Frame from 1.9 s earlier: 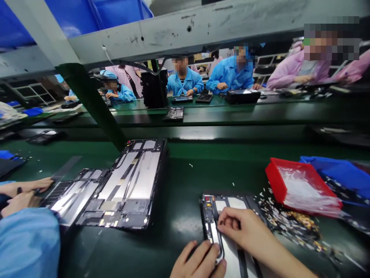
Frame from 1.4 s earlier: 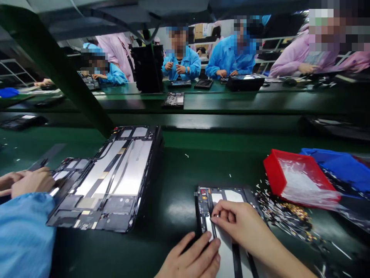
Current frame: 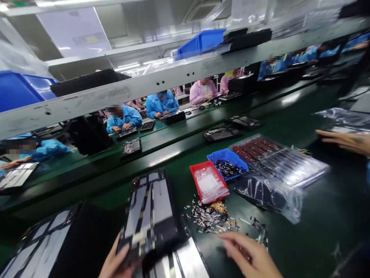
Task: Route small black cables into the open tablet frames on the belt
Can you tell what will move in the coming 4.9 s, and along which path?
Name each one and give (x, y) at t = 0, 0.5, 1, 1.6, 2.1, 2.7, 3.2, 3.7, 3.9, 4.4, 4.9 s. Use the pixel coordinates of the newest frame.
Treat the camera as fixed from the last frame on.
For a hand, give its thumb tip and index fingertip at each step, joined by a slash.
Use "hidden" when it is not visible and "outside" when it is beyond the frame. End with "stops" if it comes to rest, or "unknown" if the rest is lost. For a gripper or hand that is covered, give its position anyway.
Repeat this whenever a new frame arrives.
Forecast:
open black tablet frame with silver panels: (150, 216) (143, 167) (111, 182) stops
small black cable: hidden hidden (254, 229) (204, 238) (178, 240) (169, 235) (168, 232) (149, 261) outside outside (154, 277)
left hand: (129, 226)/(131, 216) (135, 180)/(132, 178) (152, 211)/(157, 203) (194, 261)/(198, 239) (183, 238)/(194, 246) (175, 234)/(178, 215) (168, 230)/(173, 207) (132, 271)/(141, 239) outside outside outside
right hand: (230, 238)/(224, 238) (267, 230)/(267, 235) (263, 229)/(259, 236) (209, 230)/(213, 238) (183, 237)/(178, 239) (175, 234)/(169, 239) (200, 191)/(196, 187) (158, 256)/(155, 268) outside outside (157, 268)/(159, 274)

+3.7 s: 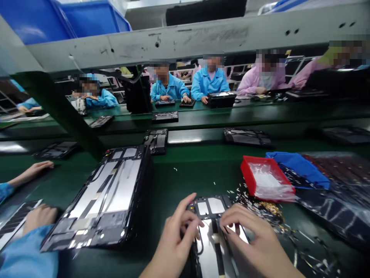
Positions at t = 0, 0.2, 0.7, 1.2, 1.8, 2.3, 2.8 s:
small black cable: (219, 222) (206, 246) (200, 237) (200, 232) (200, 230) stops
left hand: (199, 220)/(197, 199) (173, 257)/(181, 238) outside/(194, 265) outside/(195, 262) outside/(203, 260) outside/(206, 256) outside/(205, 257)
right hand: (225, 221)/(222, 230) (207, 244)/(208, 245) (200, 233)/(199, 233) (201, 227)/(202, 232) (203, 226)/(202, 230) (205, 224)/(201, 230) (227, 196)/(227, 196)

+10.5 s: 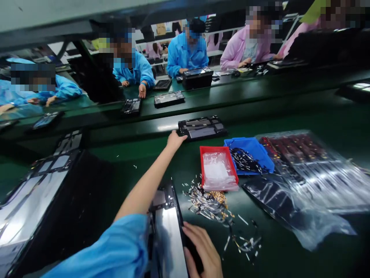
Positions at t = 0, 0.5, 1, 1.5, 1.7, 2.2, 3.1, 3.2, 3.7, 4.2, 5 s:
open black tablet frame with silver panels: (201, 127) (199, 131) (141, 241) (143, 269) (148, 264) (156, 276) stops
small black cable: hidden hidden hidden hidden hidden hidden (260, 236) (259, 236) (258, 235) (264, 237) (201, 232)
left hand: (187, 137)/(180, 132) (185, 132)/(184, 133) outside/(137, 259) (108, 276)/(116, 238) (123, 262)/(121, 230) (121, 265)/(118, 227) (173, 238)/(181, 233) (173, 238)/(181, 234) (173, 246)/(181, 243) (173, 251)/(183, 249) (181, 262)/(189, 243)
right hand: (188, 247)/(182, 230) (192, 246)/(184, 235) (179, 235)/(181, 212) (165, 230)/(171, 216) (175, 236)/(176, 221) (243, 241)/(238, 238) (265, 245)/(267, 245) (265, 243)/(265, 242) (265, 246)/(267, 243) (268, 237)/(265, 236) (205, 231)/(211, 224)

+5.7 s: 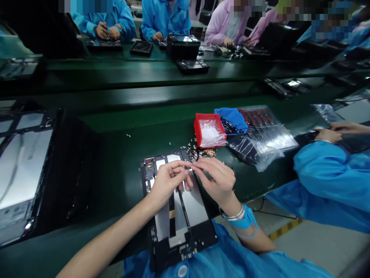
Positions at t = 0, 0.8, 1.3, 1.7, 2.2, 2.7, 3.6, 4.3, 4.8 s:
small black cable: (190, 165) (182, 156) (188, 153) (180, 156) (171, 177) (153, 193) (153, 191) (156, 188) (155, 185)
left hand: (194, 170)/(195, 167) (184, 160)/(184, 151) (180, 162)/(186, 148) (183, 159)/(183, 147) (130, 205)/(134, 190) (136, 230)/(143, 214) (132, 224)/(148, 209) (150, 227)/(156, 205) (151, 226)/(157, 205)
right hand: (195, 165)/(192, 164) (189, 153)/(186, 154) (197, 144)/(193, 148) (190, 156)/(185, 150) (167, 182)/(168, 177) (149, 196)/(151, 186) (152, 191)/(155, 186) (159, 185)/(160, 188) (157, 183)/(159, 185)

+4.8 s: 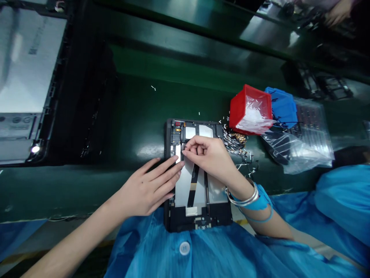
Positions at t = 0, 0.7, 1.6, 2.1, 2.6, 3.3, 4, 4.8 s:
open black tablet frame with silver panels: (197, 175) (197, 175) (187, 160) (172, 81) (163, 34) stops
small black cable: hidden hidden hidden hidden (254, 159) (255, 149) (227, 130) (224, 129)
right hand: (184, 151)/(186, 153) (189, 145)/(189, 135) (241, 169)/(223, 146) (273, 169)/(268, 167) (257, 160)/(255, 161) (268, 146)/(265, 149) (280, 114)/(272, 111) (269, 116)/(259, 113)

